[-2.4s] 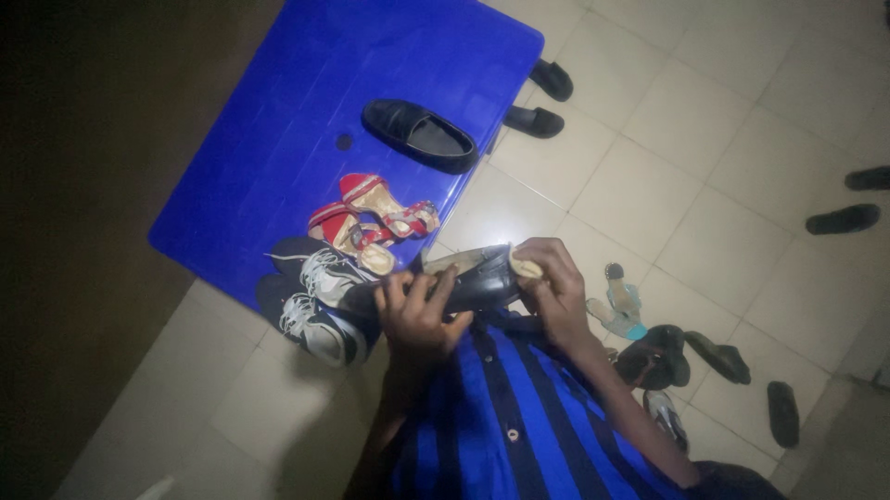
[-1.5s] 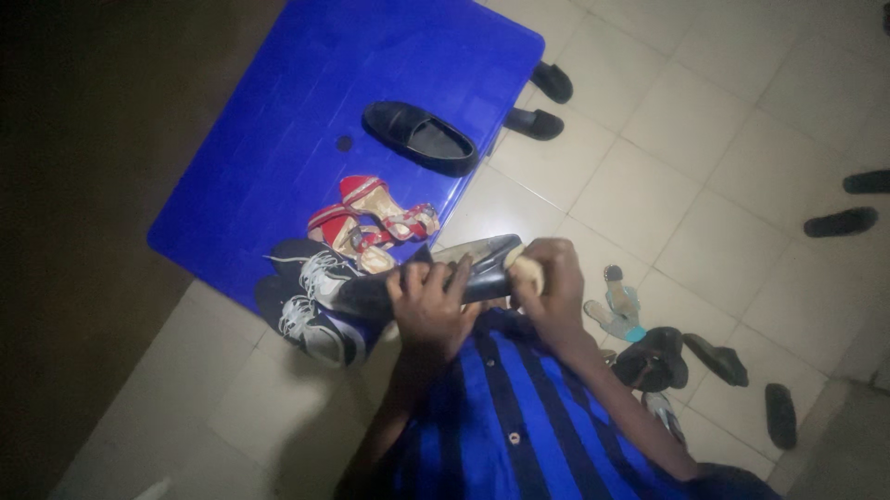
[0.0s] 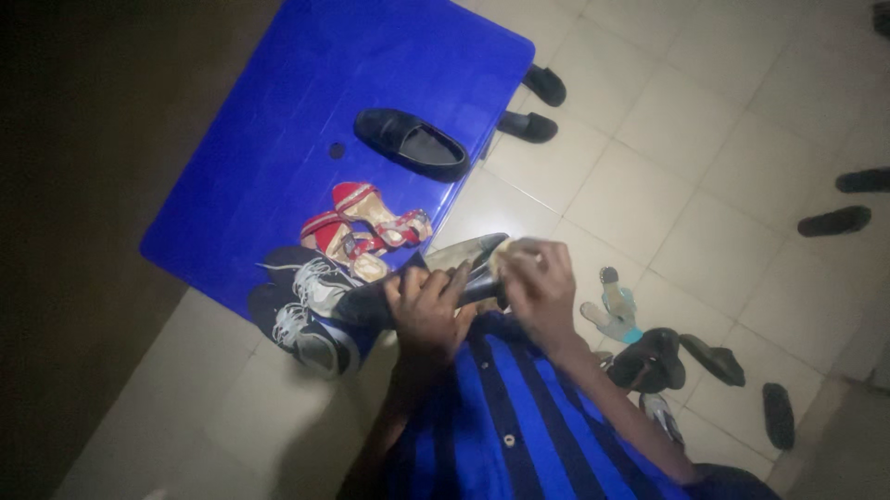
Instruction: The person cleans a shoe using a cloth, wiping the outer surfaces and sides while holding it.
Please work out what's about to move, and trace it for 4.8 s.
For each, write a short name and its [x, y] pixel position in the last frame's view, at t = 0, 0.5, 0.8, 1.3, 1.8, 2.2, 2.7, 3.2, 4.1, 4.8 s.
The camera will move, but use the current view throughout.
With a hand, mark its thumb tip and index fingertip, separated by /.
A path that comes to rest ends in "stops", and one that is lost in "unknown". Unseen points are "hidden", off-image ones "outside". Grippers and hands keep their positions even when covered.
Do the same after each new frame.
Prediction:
black leather loafer: [431, 282] [436, 283] [440, 281] [446, 280] [452, 274] [459, 268] [446, 277] [444, 273] [476, 272] [478, 268]
beige cloth: [501, 264] [510, 273] [514, 268] [510, 269] [514, 268] [511, 268] [481, 302] [486, 289] [541, 272] [509, 288]
left hand: [481, 306]/[468, 260] [474, 300]/[457, 263] [477, 297]/[453, 260] [476, 303]/[454, 255] [475, 297]/[447, 254] [480, 290]/[453, 240] [471, 302]/[472, 253] [459, 302]/[456, 276] [462, 309]/[447, 258] [460, 302]/[442, 261]
right hand: [511, 259]/[508, 246] [510, 269]/[503, 255] [498, 279]/[507, 250] [518, 277]/[510, 259] [510, 289]/[499, 273] [503, 290]/[503, 270] [489, 315]/[489, 300] [486, 310]/[483, 302] [540, 281]/[534, 263] [506, 303]/[500, 284]

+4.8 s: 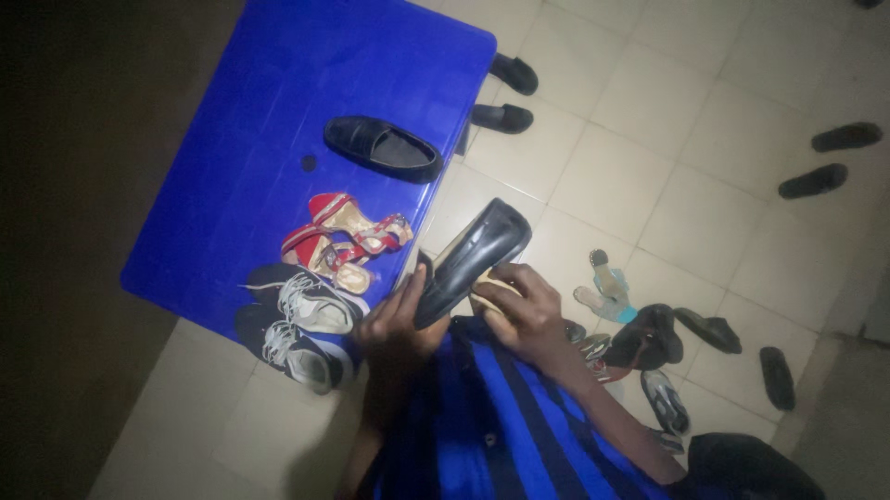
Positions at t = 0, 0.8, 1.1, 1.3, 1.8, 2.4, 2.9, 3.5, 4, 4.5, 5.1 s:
beige cloth: [489, 287] [515, 266] [496, 268] [516, 250] [512, 251] [491, 255] [493, 263] [476, 287] [493, 257] [485, 279] [494, 253]
left hand: [443, 305]/[420, 266] [440, 304]/[418, 268] [437, 311]/[422, 276] [442, 316]/[424, 282] [444, 324]/[424, 283] [446, 318]/[423, 279] [443, 312]/[415, 276] [448, 307]/[414, 271] [432, 301]/[407, 269] [436, 305]/[422, 269] [428, 314]/[422, 274]
right hand: [488, 302]/[480, 284] [525, 278]/[521, 260] [507, 274]/[502, 264] [511, 264]/[502, 250] [523, 259]/[523, 237] [504, 267]/[490, 249] [496, 289]/[489, 266] [480, 301]/[468, 286] [492, 280]/[481, 263] [495, 287]/[472, 269] [504, 271]/[488, 247]

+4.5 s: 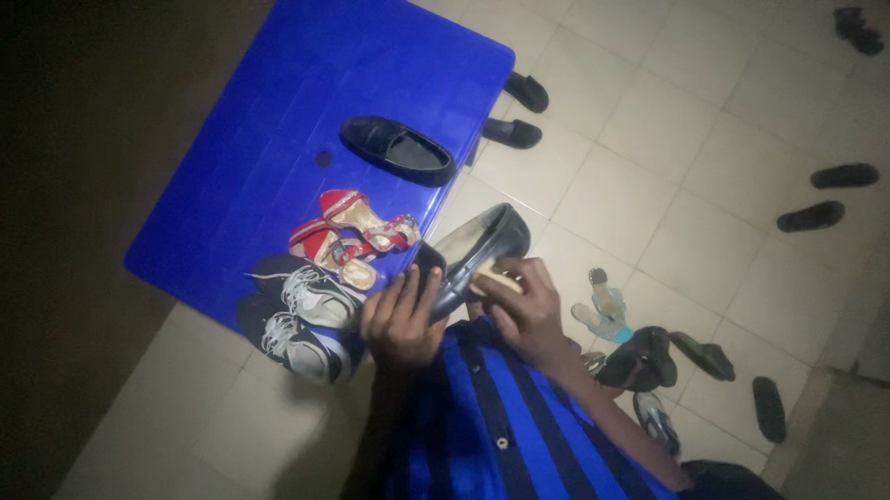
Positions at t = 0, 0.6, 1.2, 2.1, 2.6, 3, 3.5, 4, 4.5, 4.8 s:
black leather loafer: [462, 264] [454, 264] [453, 272] [453, 274] [453, 276] [442, 286] [453, 316] [471, 288] [468, 275] [474, 272]
beige cloth: [495, 281] [505, 256] [493, 259] [476, 282] [478, 274] [474, 304] [483, 325] [498, 302] [515, 274] [528, 264]
left hand: [445, 304]/[434, 268] [436, 313]/[434, 272] [436, 312]/[437, 272] [447, 312]/[441, 273] [450, 314]/[443, 275] [446, 322]/[446, 280] [449, 326]/[442, 275] [445, 339]/[440, 281] [447, 314]/[434, 289] [455, 314]/[432, 298]
right hand: [504, 289]/[484, 270] [514, 274]/[500, 250] [504, 279]/[487, 257] [483, 307]/[460, 287] [481, 300]/[467, 263] [470, 319]/[463, 283] [478, 337]/[473, 309] [500, 322]/[497, 292] [506, 301]/[494, 256] [523, 291]/[504, 261]

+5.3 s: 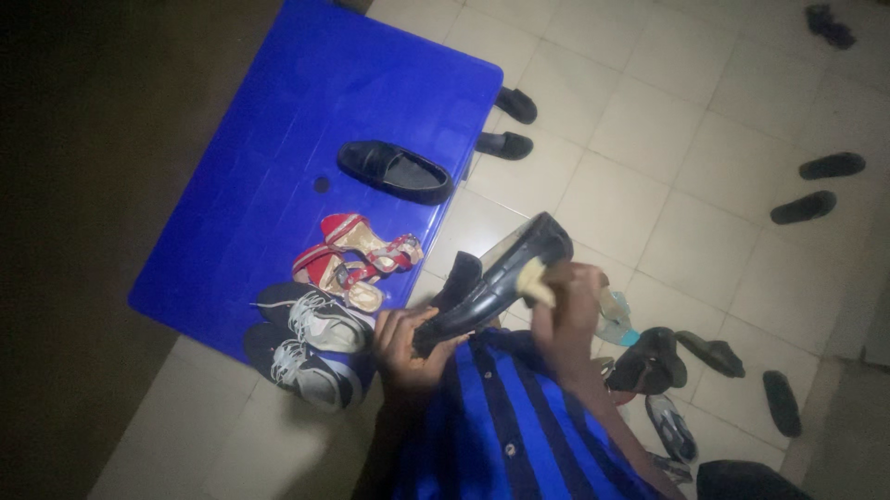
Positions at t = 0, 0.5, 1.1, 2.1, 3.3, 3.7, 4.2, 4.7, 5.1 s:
black leather loafer: [484, 287] [471, 275] [477, 273] [466, 278] [460, 286] [458, 283] [458, 282] [465, 279] [454, 275]
beige cloth: [535, 282] [497, 300] [516, 284] [497, 285] [488, 295] [488, 307] [495, 290] [510, 279] [491, 299]
right hand: [550, 291]/[553, 275] [515, 308]/[508, 296] [531, 290]/[519, 276] [517, 294]/[500, 277] [500, 316]/[481, 292] [493, 327]/[472, 311] [496, 313]/[475, 295] [519, 286]/[513, 267] [502, 301]/[488, 292]

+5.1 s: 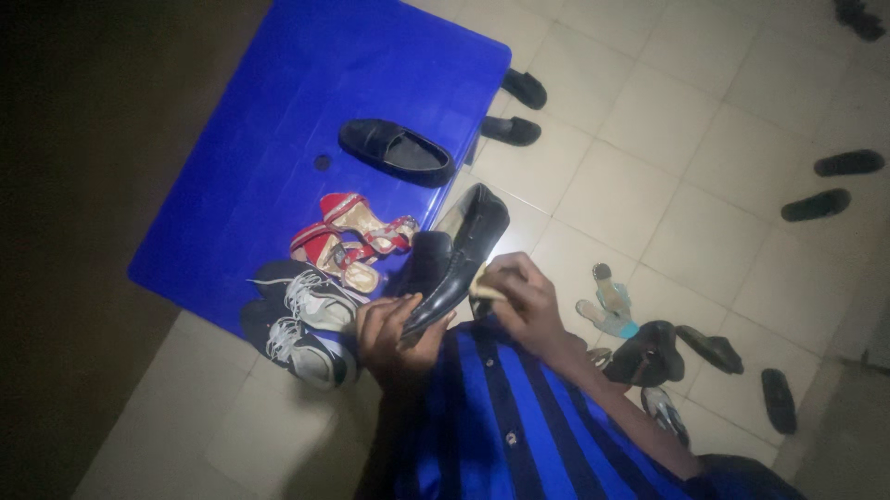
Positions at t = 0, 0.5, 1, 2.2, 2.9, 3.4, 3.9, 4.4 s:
black leather loafer: [448, 264] [446, 262] [443, 261] [436, 269] [441, 267] [441, 264] stops
beige cloth: [485, 287] [479, 282] [486, 272] [473, 284] [482, 298] [468, 297] [468, 279] [451, 293]
left hand: [450, 309]/[419, 299] [454, 312]/[430, 300] [448, 296]/[440, 295] [450, 311]/[434, 300] [451, 306]/[435, 299] [450, 310]/[441, 288] [452, 304]/[442, 282] [453, 293]/[432, 265]
right hand: [497, 290]/[483, 280] [496, 299]/[477, 282] [498, 285]/[477, 270] [488, 292]/[466, 273] [492, 300]/[482, 283] [479, 314]/[465, 293] [487, 281]/[466, 262] [467, 311]/[449, 288]

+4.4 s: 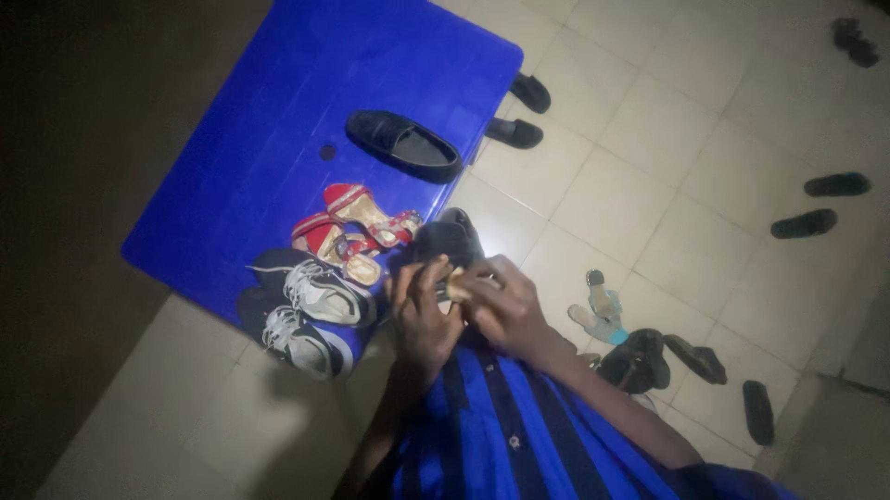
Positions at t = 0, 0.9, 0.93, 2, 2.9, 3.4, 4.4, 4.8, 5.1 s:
black leather loafer: [445, 254] [447, 280] [447, 280] [437, 286] [423, 289] [439, 287] [454, 277] [456, 290] [457, 300]
beige cloth: [459, 287] [497, 301] [494, 299] [490, 285] [496, 284] [515, 286] [540, 275] [545, 292] [523, 310]
left hand: [460, 288]/[442, 258] [475, 304]/[438, 269] [476, 304]/[438, 270] [469, 293]/[452, 264] [469, 304]/[467, 250] [465, 311]/[417, 251] [467, 304]/[455, 247] [462, 318]/[463, 261] [466, 329]/[470, 272]
right hand: [473, 307]/[457, 283] [488, 285]/[477, 268] [491, 276]/[476, 263] [504, 250]/[502, 248] [475, 299]/[495, 272] [494, 297]/[515, 271] [522, 278]/[539, 263] [526, 296]/[542, 282] [513, 324]/[522, 301]

